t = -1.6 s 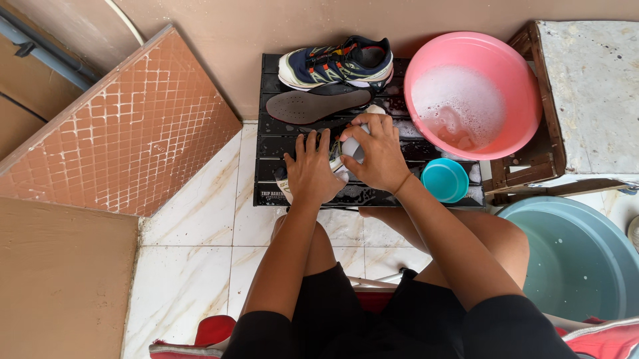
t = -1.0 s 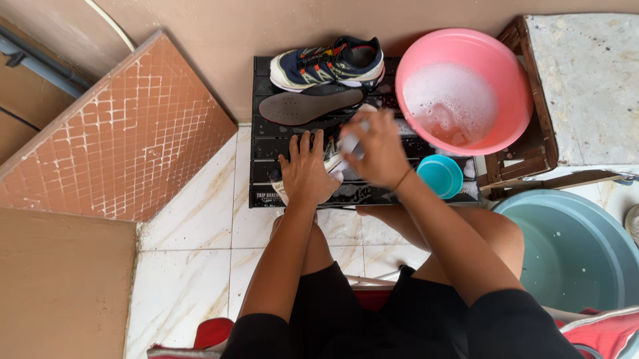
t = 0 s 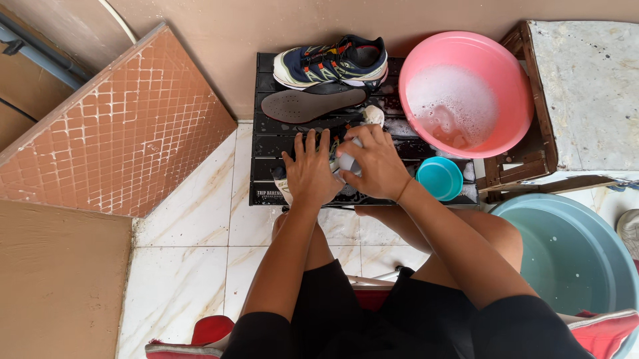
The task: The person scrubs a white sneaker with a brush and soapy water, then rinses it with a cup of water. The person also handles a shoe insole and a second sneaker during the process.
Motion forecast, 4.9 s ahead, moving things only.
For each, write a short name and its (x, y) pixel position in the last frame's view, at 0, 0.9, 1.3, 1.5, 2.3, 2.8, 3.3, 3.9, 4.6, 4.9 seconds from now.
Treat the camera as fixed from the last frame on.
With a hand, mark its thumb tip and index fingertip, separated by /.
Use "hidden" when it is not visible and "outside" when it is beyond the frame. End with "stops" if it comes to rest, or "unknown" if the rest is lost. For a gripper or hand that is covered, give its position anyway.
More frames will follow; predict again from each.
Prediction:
white scrub brush: (349, 157) (372, 128) (370, 128) (361, 136) (353, 146) (364, 137) (373, 122) (351, 159) (369, 136) (359, 137)
left hand: (338, 177)/(326, 132) (337, 180)/(327, 131) (336, 180)/(327, 131) (337, 180)/(327, 131) (337, 180)/(329, 132) (340, 182)/(332, 132) (332, 192)/(342, 135) (337, 185)/(335, 132) (336, 188)/(337, 131) (334, 188)/(333, 127)
right hand: (344, 173)/(340, 157) (360, 142)/(367, 124) (360, 142)/(366, 121) (352, 151)/(355, 133) (346, 157)/(343, 141) (354, 148)/(356, 132) (363, 136)/(368, 117) (346, 164)/(344, 147) (360, 145)/(365, 125) (353, 149)/(353, 130)

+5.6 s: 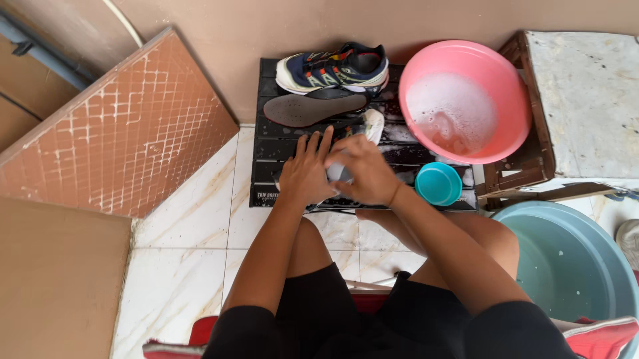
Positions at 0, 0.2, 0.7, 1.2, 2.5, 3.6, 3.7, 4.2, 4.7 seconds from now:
navy and white sneaker: (329, 160) (328, 160) (328, 160) (327, 160) (326, 157) (329, 161) (327, 160) (310, 163) (309, 161)
white scrub brush: (337, 172) (362, 140) (353, 152) (340, 173) (375, 141) (386, 124) (387, 123) (387, 149) (380, 150)
left hand: (337, 184)/(330, 127) (337, 189)/(334, 129) (337, 187)/(333, 130) (339, 189)/(334, 132) (338, 182)/(329, 128) (324, 192)/(331, 143) (315, 192)/(327, 145) (301, 190)/(320, 151) (345, 174)/(351, 142)
right hand: (333, 186)/(325, 166) (354, 151)/(355, 132) (350, 161)/(347, 146) (340, 189)/(332, 171) (366, 154)/(371, 136) (377, 155)/(386, 117) (376, 160)/(382, 125) (365, 174)/(382, 156) (367, 166)/(370, 137)

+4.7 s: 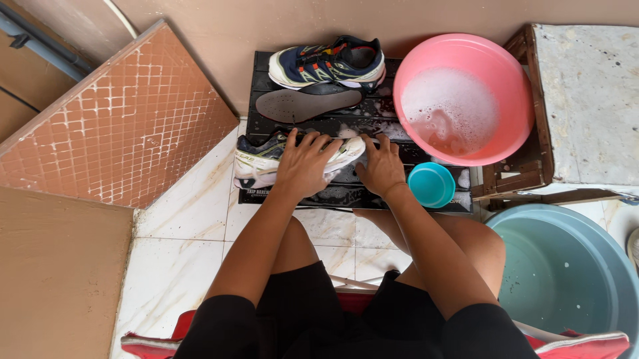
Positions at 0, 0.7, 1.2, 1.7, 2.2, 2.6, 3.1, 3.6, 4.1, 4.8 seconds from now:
white scrub brush: (373, 149) (370, 144) (359, 155) (351, 167) (366, 154) (369, 149) (379, 147) stops
left hand: (335, 173)/(341, 141) (347, 175)/(349, 143) (348, 171)/(346, 151) (344, 180)/(346, 149) (345, 172)/(346, 146) (344, 173)/(346, 147) (337, 182)/(348, 155) (349, 174)/(355, 148) stops
right hand: (360, 165)/(364, 136) (358, 142)/(371, 134) (349, 159)/(358, 143) (336, 179)/(341, 160) (354, 160)/(363, 146) (357, 154)/(368, 139) (385, 141)/(385, 130) (367, 147)/(378, 136) stops

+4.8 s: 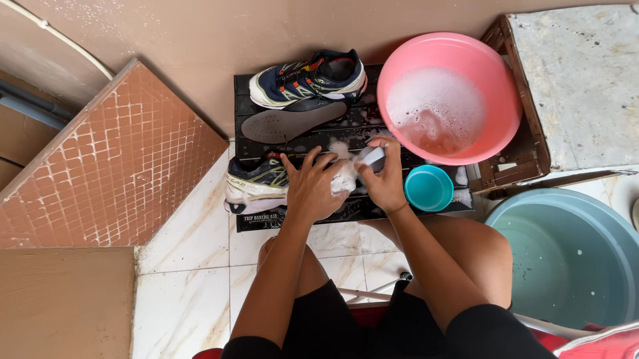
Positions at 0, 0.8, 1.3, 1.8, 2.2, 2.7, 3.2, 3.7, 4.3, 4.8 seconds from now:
white scrub brush: (368, 158) (364, 155) (367, 155) (369, 159) (358, 167) (368, 154) (357, 176) (364, 178) stops
teal plastic cup: (428, 188) (428, 188) (428, 188) (428, 188) (428, 188) (428, 188) (428, 188) (425, 186) (388, 168) (334, 173)
left hand: (344, 189)/(346, 163) (346, 189)/(345, 162) (347, 189)/(345, 162) (348, 187)/(346, 161) (332, 196)/(333, 157) (334, 199)/(334, 159) (330, 181)/(324, 146) (336, 189)/(341, 156) (340, 185)/(340, 153) (333, 185)/(329, 153)
right hand: (359, 161)/(370, 146) (351, 167)/(361, 138) (356, 164)/(365, 141) (356, 160)/(370, 144) (344, 172)/(358, 153) (360, 155)/(371, 140) (352, 183)/(361, 168) (412, 211)/(440, 169) (383, 196)/(398, 136) (352, 192)/(337, 134)

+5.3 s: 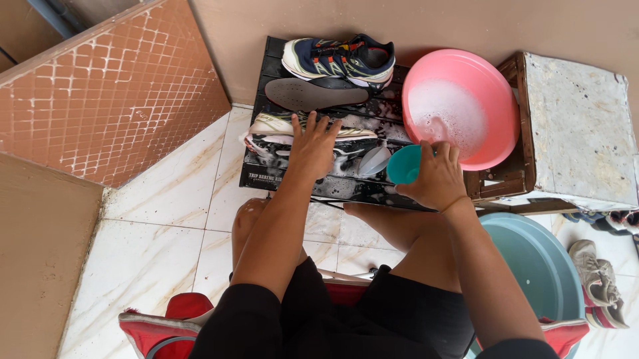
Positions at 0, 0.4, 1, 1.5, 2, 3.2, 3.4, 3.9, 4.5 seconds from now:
navy and white sneaker: (308, 140) (309, 138) (161, 169) (54, 258) (59, 248) (315, 140) (326, 140) (315, 137) (313, 140)
teal plastic cup: (407, 166) (398, 162) (453, 101) (392, 169) (396, 162) (370, 133) (367, 126) (411, 172) (403, 176)
left hand: (330, 154)/(339, 123) (359, 164)/(370, 130) (269, 165)/(269, 127) (142, 234)/(117, 196) (154, 219)/(134, 182) (337, 155)/(335, 122) (326, 156)/(316, 116) (318, 155)/(312, 106) (331, 153)/(343, 132)
right hand: (393, 191)/(425, 144) (377, 187)/(405, 136) (438, 139)/(461, 67) (385, 187)/(399, 153) (389, 184)/(400, 142) (367, 164)/(381, 107) (359, 158)/(375, 101) (402, 201)/(420, 154) (388, 180)/(401, 145)

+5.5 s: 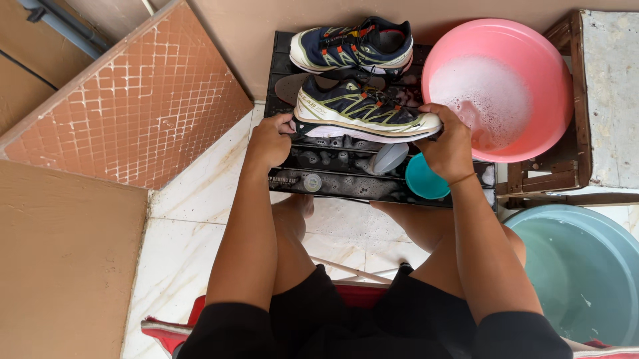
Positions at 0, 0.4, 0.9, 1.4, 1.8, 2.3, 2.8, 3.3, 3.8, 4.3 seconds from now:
navy and white sneaker: (365, 112) (374, 103) (370, 99) (348, 108) (346, 108) (350, 118) (324, 138) (326, 151) (320, 143) (322, 135)
left hand: (284, 135)/(292, 115) (291, 129)/(295, 109) (291, 126)/(283, 95) (270, 113)/(268, 107) (282, 123)/(272, 117) (289, 143)/(277, 99) (282, 130)/(278, 93) (328, 115)/(330, 94) (341, 154)/(325, 102) (326, 159)/(350, 113)
right hand: (416, 135)/(422, 108) (429, 132)/(440, 104) (425, 129)/(440, 105) (423, 133)/(423, 103) (417, 133)/(424, 103) (410, 151)/(420, 109) (364, 195)/(363, 136) (337, 203)/(329, 176) (339, 211)/(320, 173) (379, 182)/(383, 146)

